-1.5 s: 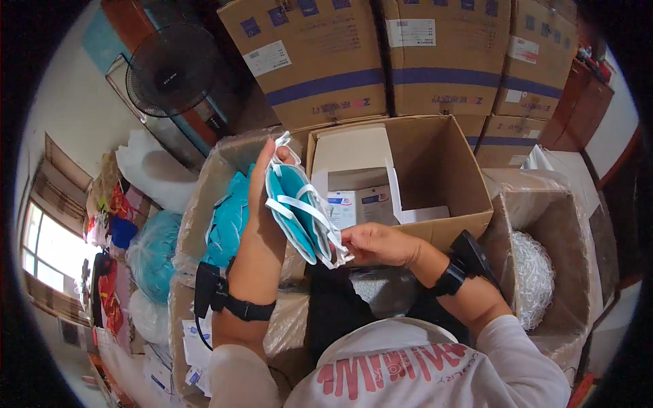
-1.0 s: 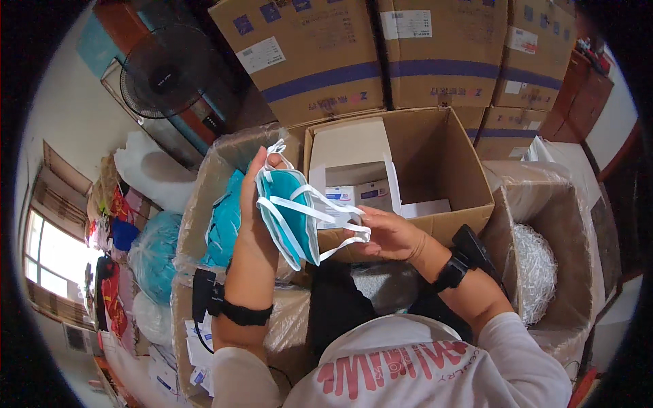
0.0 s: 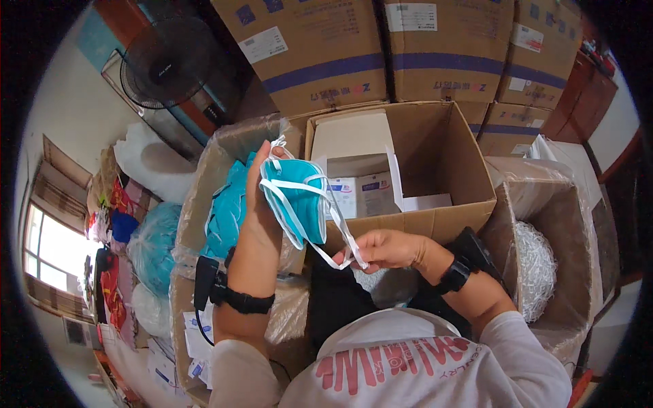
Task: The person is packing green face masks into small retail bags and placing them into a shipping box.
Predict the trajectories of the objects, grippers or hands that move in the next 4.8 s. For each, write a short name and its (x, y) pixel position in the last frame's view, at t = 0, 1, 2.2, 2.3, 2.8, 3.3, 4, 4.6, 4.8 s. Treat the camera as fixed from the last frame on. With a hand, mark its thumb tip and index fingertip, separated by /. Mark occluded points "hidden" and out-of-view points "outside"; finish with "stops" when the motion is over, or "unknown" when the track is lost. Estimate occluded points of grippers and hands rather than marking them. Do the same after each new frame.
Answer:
stack of teal face masks: (296, 202) (342, 273) (344, 292) (344, 290) (344, 280) (357, 302) (340, 341) (342, 329) (342, 325)
bunch of white elastic straps: (342, 235) (359, 203) (352, 244) (353, 243) (355, 234) (368, 252) (382, 310) (382, 318) (377, 284)
left hand: (268, 140)/(275, 152) (374, 239)/(367, 198) (361, 251)/(365, 256) (362, 252)/(365, 253) (354, 246)/(353, 233) (373, 255)/(377, 263) (391, 324)/(392, 334) (389, 326)/(395, 329) (381, 298)/(379, 294)
right hand: (354, 256)/(337, 264) (369, 224)/(369, 214) (369, 249)/(369, 247) (365, 249)/(368, 242) (379, 237)/(382, 232) (384, 248)/(384, 242) (397, 326)/(401, 326) (507, 293)/(517, 306) (457, 259)/(458, 277)

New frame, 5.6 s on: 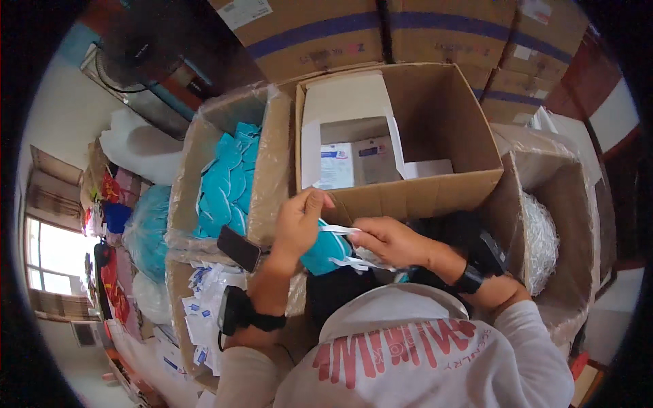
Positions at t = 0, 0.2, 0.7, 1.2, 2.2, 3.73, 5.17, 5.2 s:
stack of teal face masks: (326, 250) (354, 263) (299, 178) (327, 183) (316, 165) (221, 164) hidden hidden
bunch of white elastic straps: (349, 247) (352, 271) (380, 195) (359, 242) (373, 175) (540, 215) hidden hidden
white printed retail mask bag: (336, 165) (336, 165) (336, 165) (336, 165) (336, 165) (336, 165) (349, 148) (351, 145)
left hand: (322, 193)/(330, 208) (320, 193)/(340, 210) (235, 149)/(261, 163) (262, 138)/(292, 154) (245, 140)/(275, 145) (239, 135)/(238, 135) (332, 139)/(333, 136) (329, 136)/(330, 132)
right hand: (352, 243)/(354, 246) (337, 230)/(337, 238) (322, 226)/(326, 235) (342, 207)/(336, 207) (349, 153)/(363, 150) (542, 210)/(546, 207) (396, 175)/(407, 153) (400, 173)/(411, 150)

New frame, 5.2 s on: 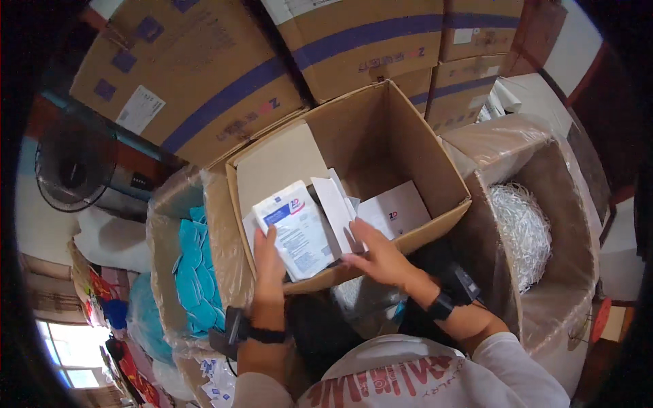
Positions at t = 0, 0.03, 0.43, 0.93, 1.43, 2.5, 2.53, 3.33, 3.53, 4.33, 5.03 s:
white printed retail mask bag: (295, 232) (296, 231) (307, 294) (301, 321) (269, 329) (318, 368) (314, 367) (302, 367) (304, 367) (288, 363) (226, 381)
white printed retail mask bag: hidden hidden (328, 274) (343, 267) (293, 240) (295, 261) stops
stack of teal face masks: hidden hidden hidden hidden hidden hidden hidden (301, 342) (306, 341) (345, 374) (319, 306)
left hand: (275, 225)/(277, 219) (270, 226)/(271, 220) (271, 269)/(271, 250) (280, 287)/(285, 270) (248, 305)/(244, 288) (316, 315)/(322, 315) (307, 310)/(314, 310) (263, 335)/(273, 327) (272, 329)/(279, 322) (261, 350)/(268, 335) (197, 379)/(192, 373)
right hand: (350, 256)/(357, 223) (353, 255)/(360, 222) (339, 277)/(335, 243) (327, 299)/(325, 280) (293, 240)/(293, 210) (353, 396)/(358, 386) (353, 403)/(359, 392) (323, 349)/(320, 337) (319, 347)/(314, 337) (314, 349)/(312, 341) (317, 301)/(303, 298)

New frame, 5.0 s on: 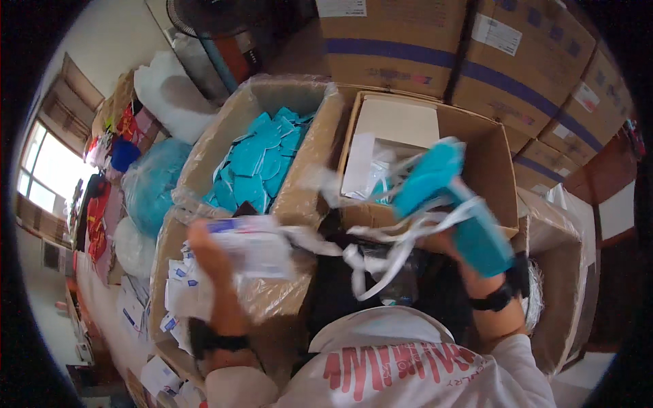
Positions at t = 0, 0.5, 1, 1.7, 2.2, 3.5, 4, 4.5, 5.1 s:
white printed retail mask bag: (253, 248) (225, 272) stops
stack of teal face masks: (449, 199) (463, 204) (452, 219) (433, 224) (426, 243) (404, 223) (397, 254) (393, 257) (341, 214)
left hand: (209, 231)/(206, 223) (186, 236)/(180, 227) (401, 204)/(404, 207) (369, 201)/(364, 192) (416, 223)/(421, 205) (391, 214)/(395, 207) (399, 235)/(398, 231) (409, 198)/(401, 213) (346, 153)/(339, 171)
right hand: (456, 191)/(437, 188) (487, 197)/(478, 198) (505, 207)/(493, 201) (479, 223)/(479, 208) (438, 245)/(440, 221) (399, 270)/(399, 243) (417, 241)/(422, 237) (411, 263)/(407, 245) (453, 244)/(441, 259)

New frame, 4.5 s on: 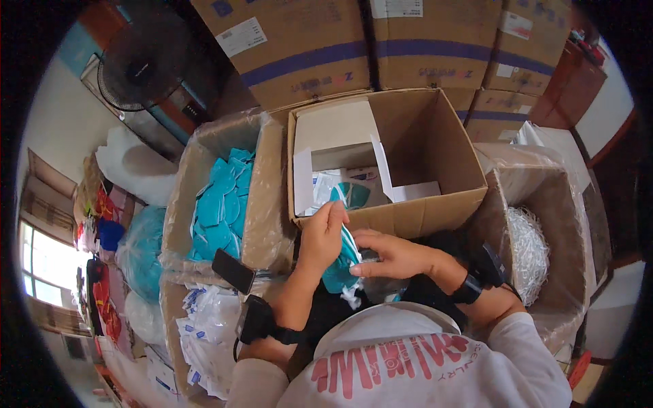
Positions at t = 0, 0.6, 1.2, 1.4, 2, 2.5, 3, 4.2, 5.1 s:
stack of teal face masks: (341, 265) (279, 241) (331, 310) (325, 337) (340, 327) (333, 295) (322, 246) (275, 243) (316, 306)
left hand: (339, 205)/(341, 220) (268, 184)/(271, 201) (356, 272)/(356, 264) (367, 312)/(363, 311) (399, 336)/(390, 334) (379, 327)/(373, 331) (316, 170)/(333, 174) (257, 170)/(272, 172) (356, 277)/(351, 266)
right hand: (356, 267)/(350, 250) (398, 233)/(395, 251) (361, 285)/(361, 279) (376, 312)/(372, 304) (439, 332)/(442, 335) (498, 295)/(504, 299) (389, 202)/(375, 222) (335, 277)/(338, 279) (350, 256)/(358, 274)

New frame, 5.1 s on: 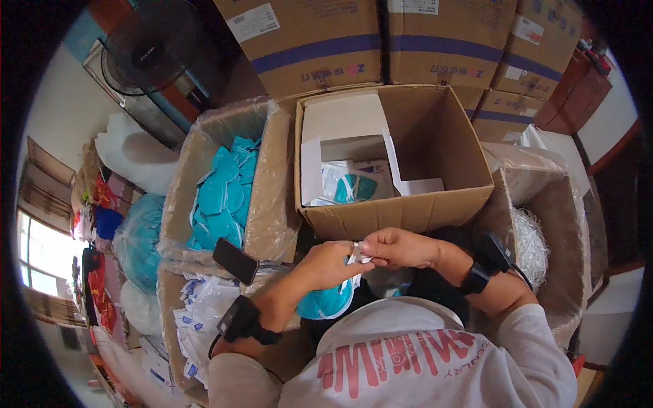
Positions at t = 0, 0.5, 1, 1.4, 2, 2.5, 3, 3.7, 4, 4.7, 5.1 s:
stack of teal face masks: (325, 298) (311, 306) (327, 300) (331, 306) (335, 338) (353, 321) (342, 308) (327, 280) (318, 286) (325, 257) (346, 206)
left hand: (366, 269)/(361, 258) (338, 273)/(335, 279) (354, 274)/(345, 270) (357, 277)/(356, 259) (383, 321)/(387, 315) (392, 341)/(391, 337) (350, 266)/(353, 275) (354, 249)/(343, 222) (345, 262)/(342, 234) (337, 206)/(333, 205) (339, 171)/(336, 187)
right hand: (363, 247)/(370, 265) (376, 275)/(379, 271) (368, 247)/(367, 273) (361, 264)/(362, 277) (398, 315)/(396, 315) (462, 322)/(471, 333) (432, 263)/(428, 269) (360, 266)/(348, 257) (390, 264)/(395, 280) (353, 265)/(352, 267) (327, 244)/(331, 245)

